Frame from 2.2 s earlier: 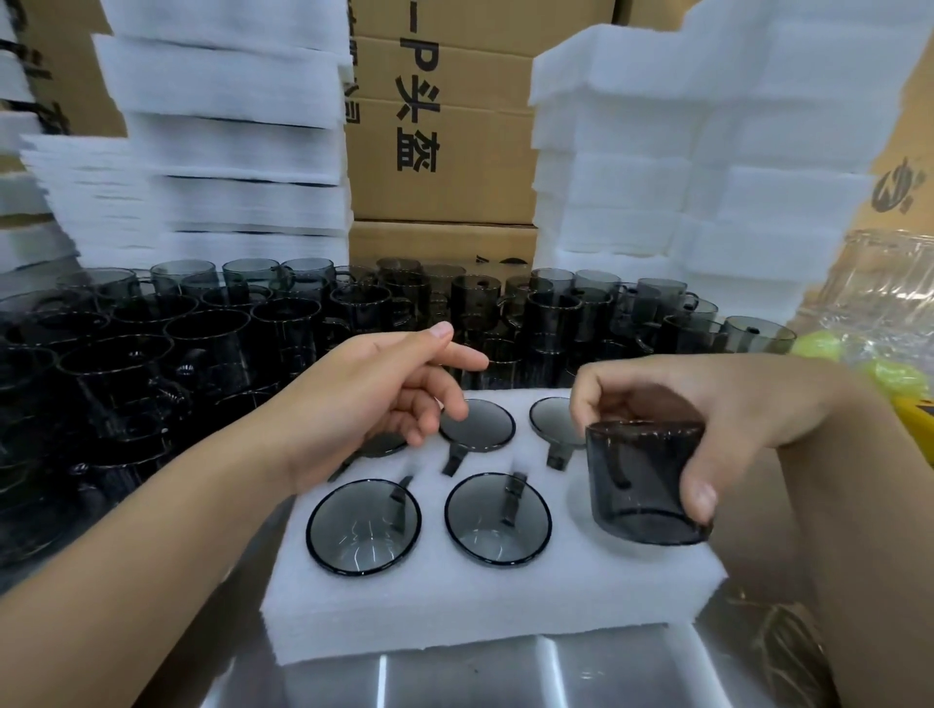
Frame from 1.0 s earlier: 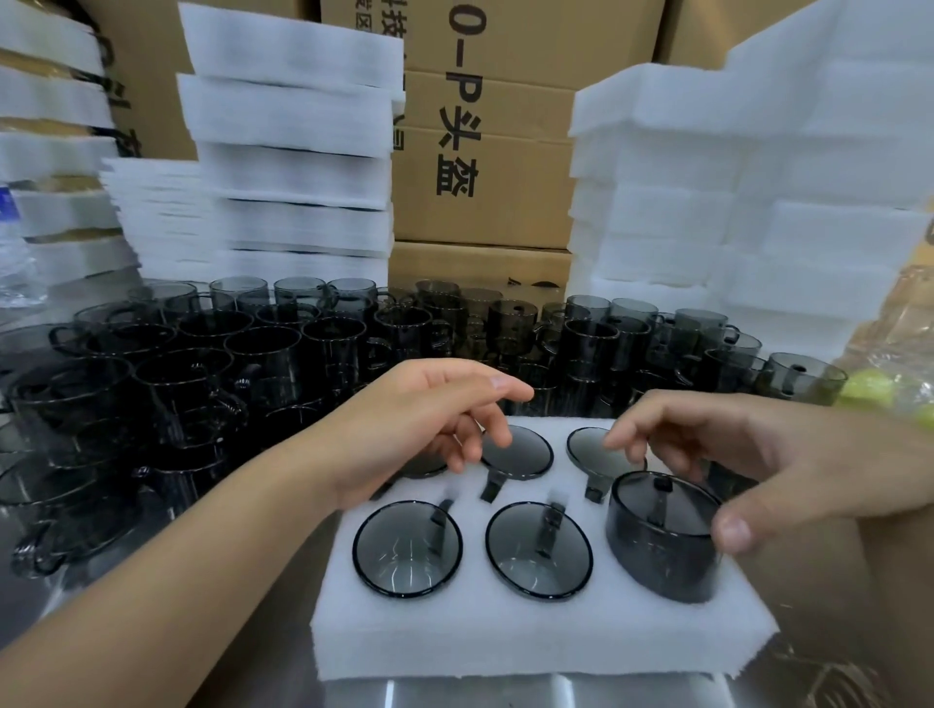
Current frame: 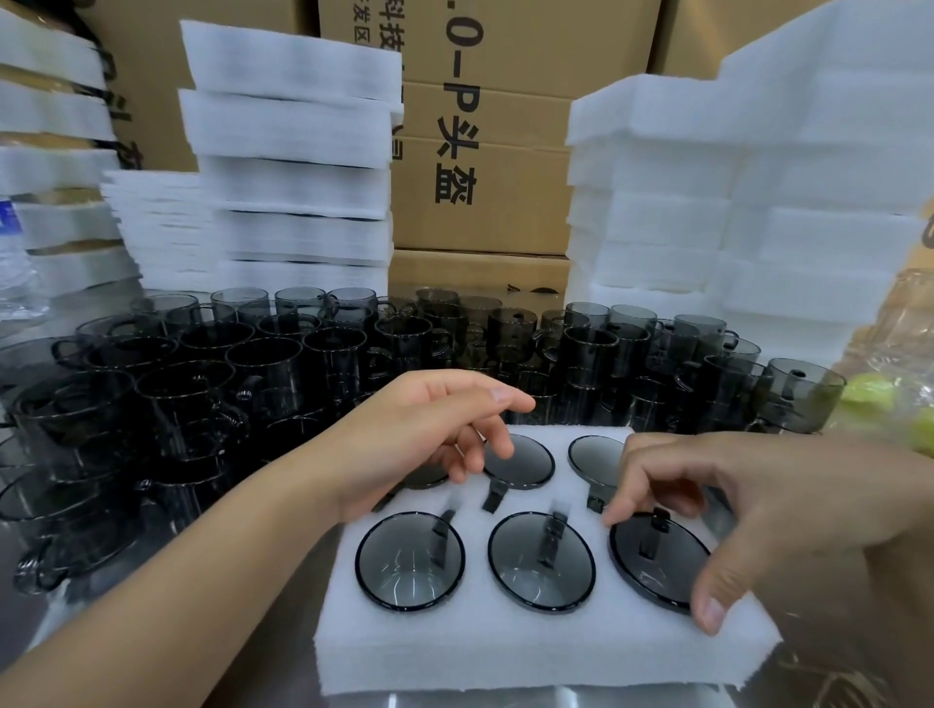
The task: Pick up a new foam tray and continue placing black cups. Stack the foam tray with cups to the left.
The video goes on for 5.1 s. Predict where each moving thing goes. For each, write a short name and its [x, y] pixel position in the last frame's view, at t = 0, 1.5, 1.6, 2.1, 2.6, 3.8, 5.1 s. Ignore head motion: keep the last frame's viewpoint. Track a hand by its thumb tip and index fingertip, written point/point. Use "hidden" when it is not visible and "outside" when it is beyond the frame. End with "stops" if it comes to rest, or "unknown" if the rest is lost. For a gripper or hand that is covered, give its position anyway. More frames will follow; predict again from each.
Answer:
white foam tray filled with cups: [537, 562] [537, 562] [537, 562] [608, 235] [511, 220] [471, 297] [472, 300]
white six-slot foam tray: [652, 111] [652, 111] [652, 111] [652, 111] [652, 111] [652, 111] [568, 126]
smoky black glass cup: [660, 559] [665, 562] [665, 562] [739, 225] [576, 197] [514, 312] hidden
left hand: [508, 393]/[545, 405] [381, 472]/[399, 433] [373, 528]/[376, 473] [417, 244]/[434, 280] [419, 212]/[413, 214] [449, 238]/[430, 263] [365, 61]/[382, 124]
right hand: [718, 648]/[598, 539] [705, 626]/[675, 508] [727, 626]/[698, 565] [757, 304]/[769, 228] [607, 233]/[606, 210] [527, 281]/[527, 283] [681, 183]/[677, 149]

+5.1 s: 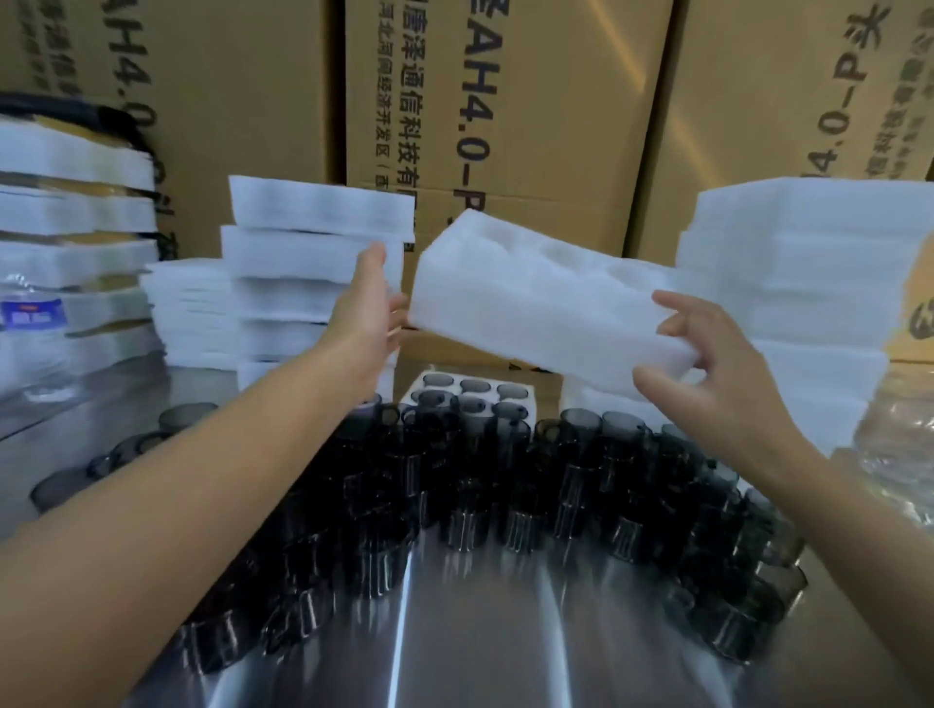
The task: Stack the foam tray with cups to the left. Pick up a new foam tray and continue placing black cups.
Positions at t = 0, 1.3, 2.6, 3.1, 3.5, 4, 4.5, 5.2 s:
white six-slot foam tray: [552, 304] [547, 691] outside stops
smoky black glass cup: hidden hidden [503, 489] [489, 520] [487, 515] [474, 542] [456, 566] [454, 577]
left hand: [381, 244]/[394, 276] [546, 625]/[555, 616] [539, 605]/[533, 526] [459, 482]/[478, 485] [444, 478]/[457, 513] [494, 576]/[456, 495] [475, 604]/[481, 513] [482, 620]/[480, 520]
right hand: [646, 371]/[646, 326] [743, 620]/[725, 615] [499, 490]/[518, 504] [507, 531]/[513, 530] [510, 513]/[506, 478] [502, 538]/[492, 500] [489, 573]/[473, 534] [480, 584]/[464, 548]

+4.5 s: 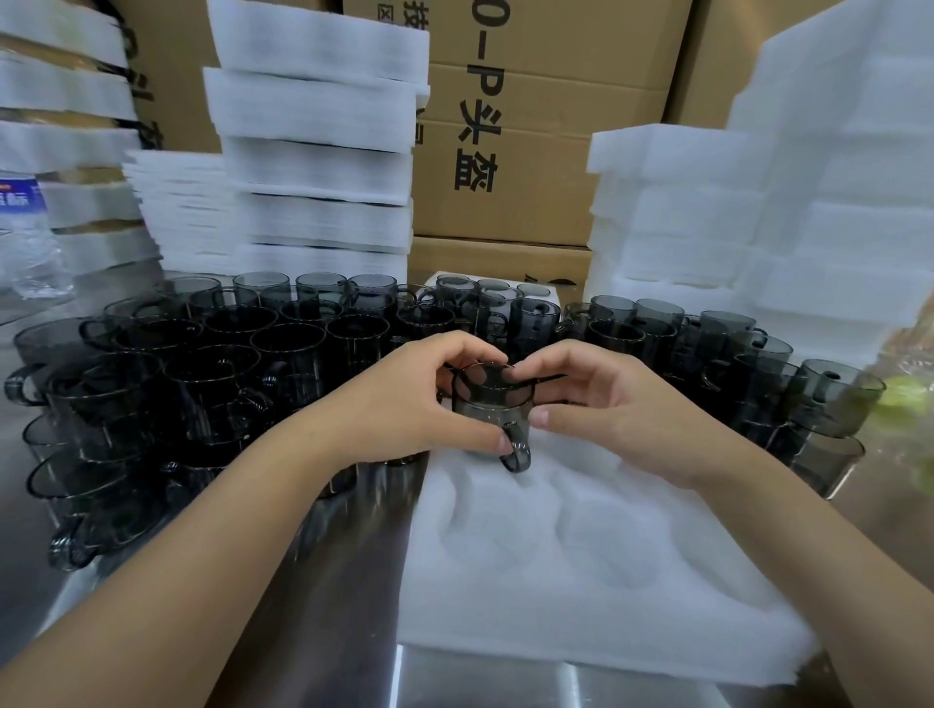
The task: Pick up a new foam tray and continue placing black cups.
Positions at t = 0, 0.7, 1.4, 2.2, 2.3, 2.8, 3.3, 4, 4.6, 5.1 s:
smoky black glass cup: [492, 412] [491, 420] [491, 425] [490, 433] stops
smoky black glass cup: hidden [614, 350] [614, 350] [614, 350] [614, 350] [614, 350] [611, 351] [606, 353] [530, 342] [534, 345]
left hand: [515, 446]/[518, 361] [522, 462]/[516, 370] [513, 421]/[518, 375] [504, 444]/[514, 397] [501, 448]/[511, 406] [502, 450]/[508, 414] [514, 431]/[507, 423] [510, 419]/[499, 432] [501, 380]/[489, 360] [503, 388]/[507, 403]
right hand: [528, 421]/[511, 378] [522, 420]/[501, 393] [517, 425]/[505, 396] [505, 448]/[492, 415] [506, 452]/[490, 420] [504, 451]/[491, 418] [624, 376]/[617, 312] [624, 349]/[615, 341] [563, 359]/[555, 347] [567, 376]/[561, 303]

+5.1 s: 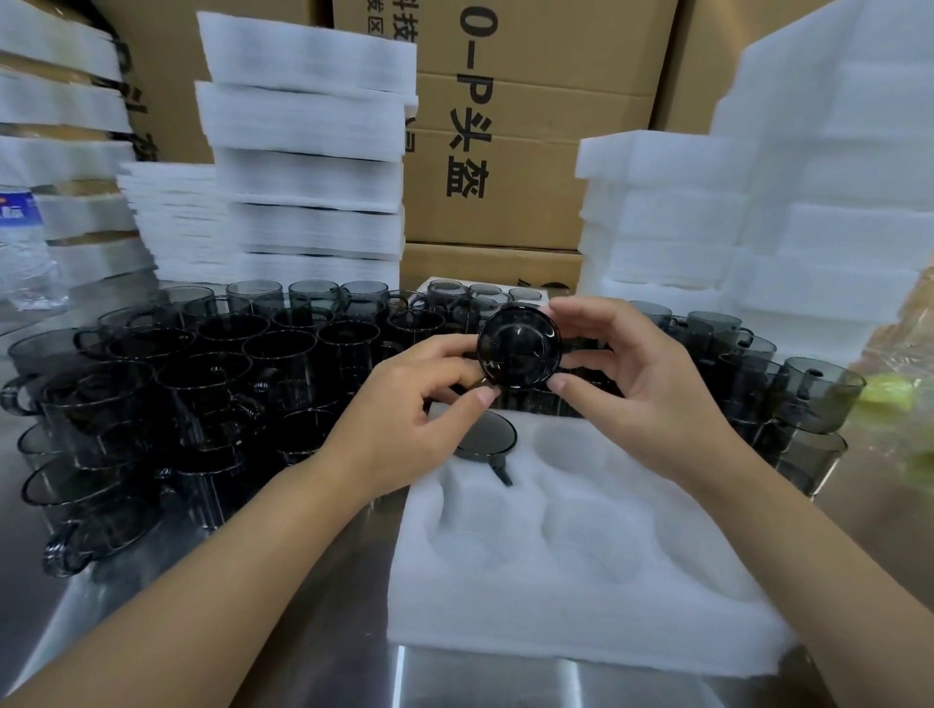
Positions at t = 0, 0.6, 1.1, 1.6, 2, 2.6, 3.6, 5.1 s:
smoky black glass cup: [518, 347] [556, 360] [583, 385] [590, 428] [577, 423] [581, 435] [569, 448] [569, 448]
smoky black glass cup: hidden hidden [751, 385] [751, 385] [751, 385] [751, 385] [751, 385] [727, 381]
left hand: [490, 390]/[494, 405] [532, 427]/[551, 387] [532, 442]/[557, 411] [527, 453]/[548, 416] [522, 438]/[547, 404] [514, 439]/[546, 434] [538, 469]/[568, 451] [540, 473]/[572, 457]
right hand: [551, 377]/[544, 307] [546, 362]/[555, 313] [580, 343]/[566, 332] [562, 404]/[570, 379] [556, 382]/[566, 365] [552, 398]/[563, 387] [551, 384]/[544, 393] [711, 380]/[731, 341]

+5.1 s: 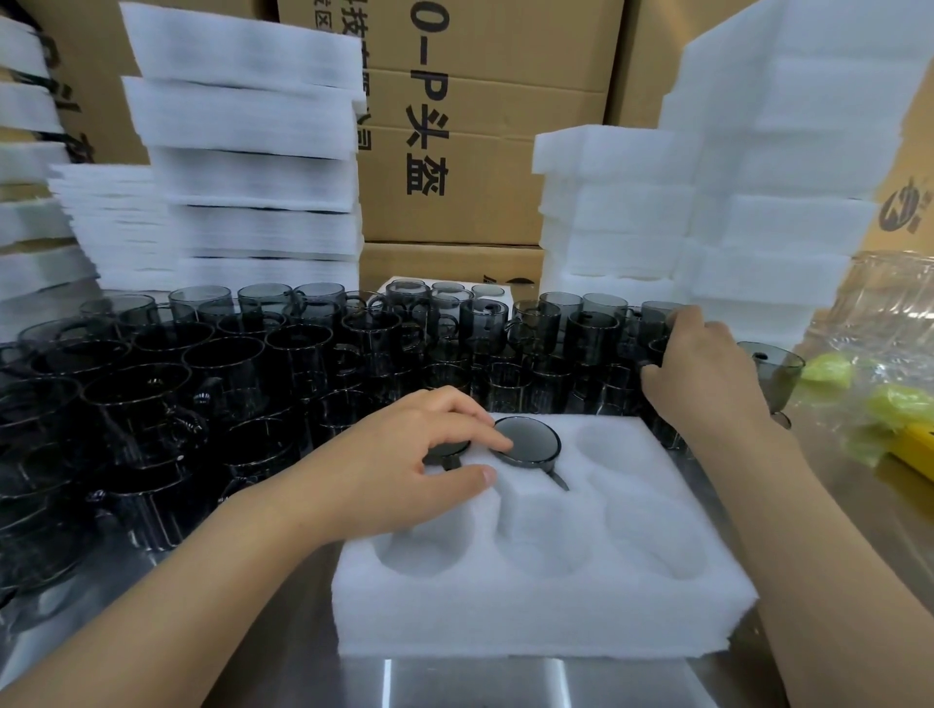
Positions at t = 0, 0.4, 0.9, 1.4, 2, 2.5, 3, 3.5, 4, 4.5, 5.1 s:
smoky black glass cup: [674, 368] [606, 348] [505, 351] [480, 372] [494, 385] [537, 403] [614, 427] [611, 440] [610, 444] [605, 444] [597, 444]
left hand: [496, 469]/[527, 452] [497, 470]/[527, 449] [494, 466]/[520, 452] [485, 389]/[440, 314] [476, 402]/[474, 332] [507, 427]/[507, 386] [502, 441]/[519, 426] [502, 444]/[519, 428] [514, 473]/[537, 438] [512, 485]/[543, 431] [518, 477]/[536, 435]
right hand: [663, 368]/[681, 329] [598, 337]/[597, 316] [513, 387]/[498, 379] [493, 396]/[478, 397] [469, 447]/[469, 327] [539, 397]/[511, 359] [630, 425]/[572, 399] [624, 474]/[564, 430] [624, 479]/[565, 431] [616, 469]/[566, 430] [378, 381]/[380, 384]

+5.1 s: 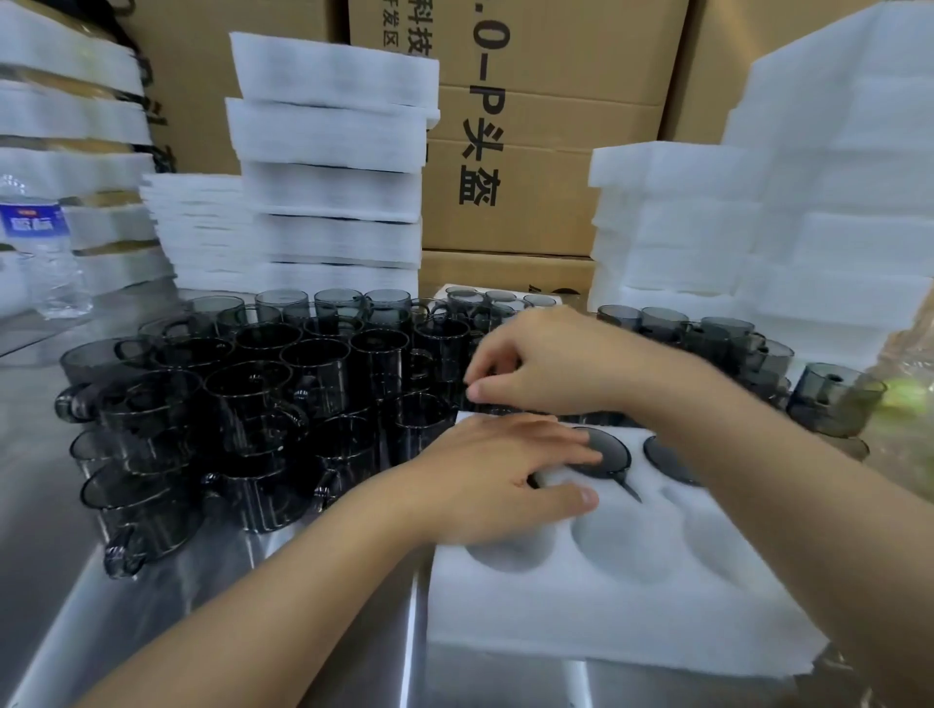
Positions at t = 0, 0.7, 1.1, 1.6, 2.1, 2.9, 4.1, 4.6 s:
white six-slot foam tray: [616, 545] [616, 545] [606, 539] [563, 509] [560, 496] [552, 499] stops
smoky black glass cup: [597, 454] [597, 454] [594, 450] [556, 429] [550, 420] [543, 426] hidden hidden
smoky black glass cup: [676, 458] [678, 458] [679, 458] [637, 437] [625, 426] hidden hidden [626, 427]
smoky black glass cup: [420, 423] [422, 392] [544, 300] [522, 345] [521, 353] [497, 365] [481, 447] [466, 458]
left hand: [597, 486]/[609, 446] [601, 494]/[595, 469] [578, 509]/[595, 461] [537, 477]/[561, 451] [533, 468]/[556, 439] [519, 416]/[496, 331] [449, 386]/[479, 374] [464, 384]/[486, 379]
right hand: [461, 386]/[460, 389] [420, 384]/[414, 385] [551, 291]/[554, 302] [530, 336]/[534, 344] [529, 346]/[533, 349] [505, 395]/[513, 332] [460, 440]/[451, 402] [434, 492]/[443, 409]

